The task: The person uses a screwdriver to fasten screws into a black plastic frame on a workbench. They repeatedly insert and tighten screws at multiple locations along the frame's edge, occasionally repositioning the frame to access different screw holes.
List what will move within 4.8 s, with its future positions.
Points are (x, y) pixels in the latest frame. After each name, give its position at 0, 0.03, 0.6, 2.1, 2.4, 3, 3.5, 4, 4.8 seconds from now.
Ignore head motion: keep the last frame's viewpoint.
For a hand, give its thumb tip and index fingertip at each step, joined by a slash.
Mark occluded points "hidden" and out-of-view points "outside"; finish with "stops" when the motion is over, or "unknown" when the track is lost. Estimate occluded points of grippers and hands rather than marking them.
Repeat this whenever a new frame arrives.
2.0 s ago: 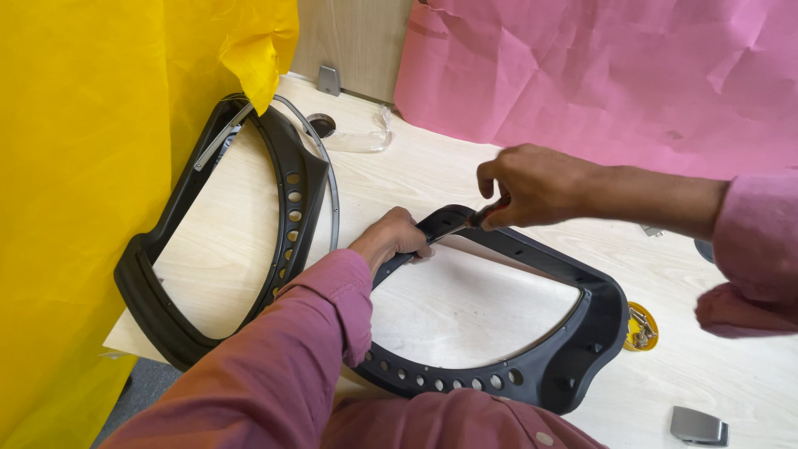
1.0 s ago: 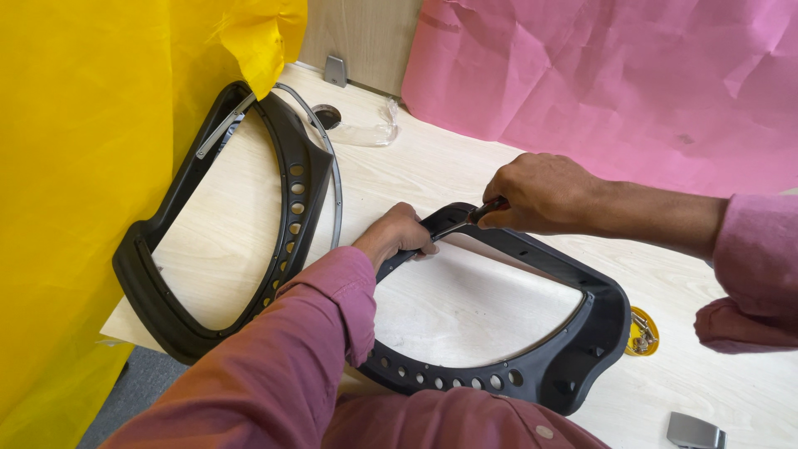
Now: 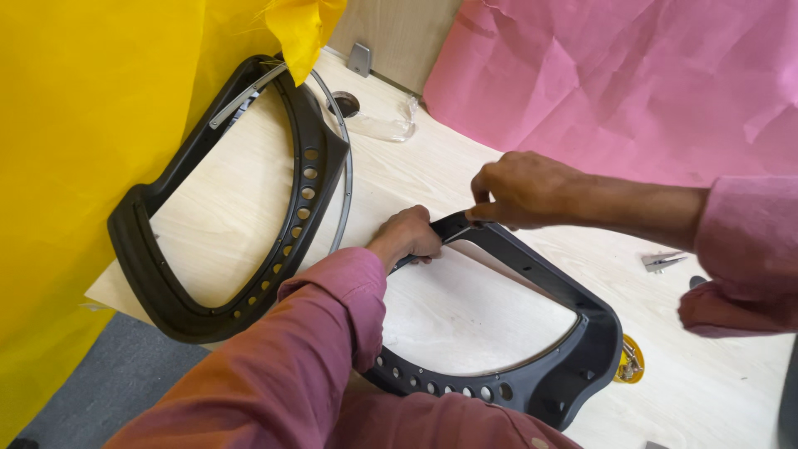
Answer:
black and red screwdriver: (478, 223) (480, 223) (501, 233) (496, 240) (496, 231) (497, 233) (494, 240) (483, 251) (502, 242)
left hand: (441, 255)/(432, 244) (439, 256)/(431, 245) (436, 255)/(430, 247) (441, 257)/(431, 240) (449, 255)/(435, 236) (438, 256)/(425, 243) (440, 248)/(427, 241) (434, 241)/(428, 240) (427, 245)/(422, 244)
right hand: (475, 213)/(501, 213) (475, 212)/(500, 216) (492, 223)/(506, 240) (489, 223)/(496, 232) (508, 243)/(515, 229) (515, 252)/(519, 237) (500, 250)/(504, 233) (498, 265)/(505, 258) (501, 220)/(509, 234)

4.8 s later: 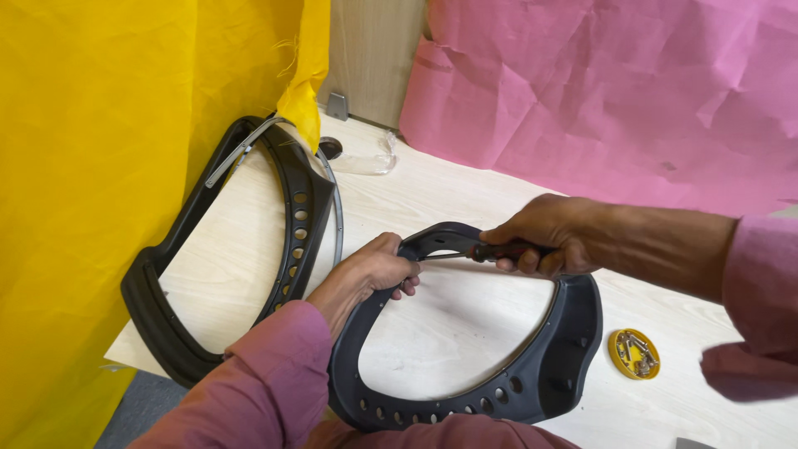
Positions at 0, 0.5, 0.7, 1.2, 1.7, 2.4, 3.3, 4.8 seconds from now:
black plastic frame with holes: (529, 372) (533, 374) (529, 376) (532, 371) (534, 374) (535, 369) (535, 366) (553, 338)
black and red screwdriver: (486, 252) (488, 246) (482, 254) (485, 247) (501, 254) (497, 258) (506, 251) (667, 334)
left hand: (420, 265)/(416, 265) (431, 268)/(428, 261) (429, 269)/(423, 266) (432, 267)/(428, 258) (434, 268)/(427, 260) (439, 265)/(433, 258) (438, 265)/(431, 253) (422, 251)/(419, 254)
right hand: (481, 232)/(492, 244) (509, 256)/(498, 238) (497, 259)/(499, 248) (500, 264)/(499, 242) (490, 241)/(503, 260) (497, 256)/(502, 278) (502, 242)/(514, 264) (630, 322)/(635, 343)

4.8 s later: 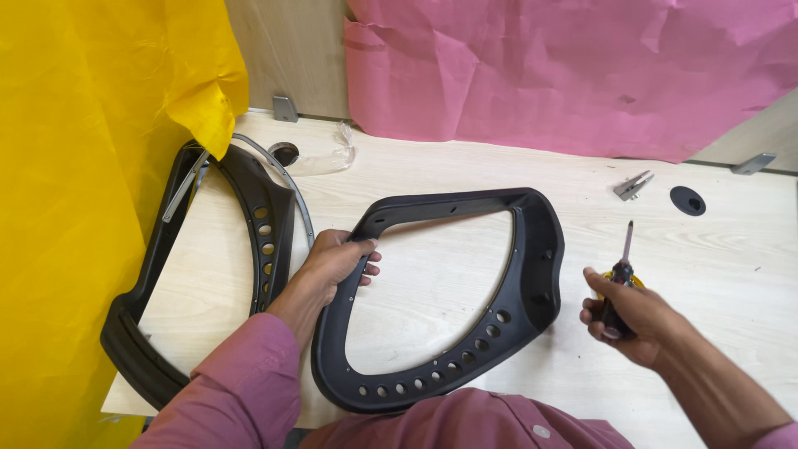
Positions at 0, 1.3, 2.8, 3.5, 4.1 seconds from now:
black plastic frame with holes: (514, 303) (439, 179) (446, 179) (444, 176) (465, 168)
black and red screwdriver: (621, 277) (525, 296) (493, 295) (508, 300) (566, 271)
left hand: (374, 244)/(374, 248) (475, 329)/(449, 308) (356, 271)/(361, 247) (350, 266)/(339, 266) (385, 257)/(391, 263)
right hand: (585, 273)/(595, 291) (487, 311)/(509, 324) (457, 323)/(483, 345) (475, 294)/(476, 327) (552, 254)/(552, 288)

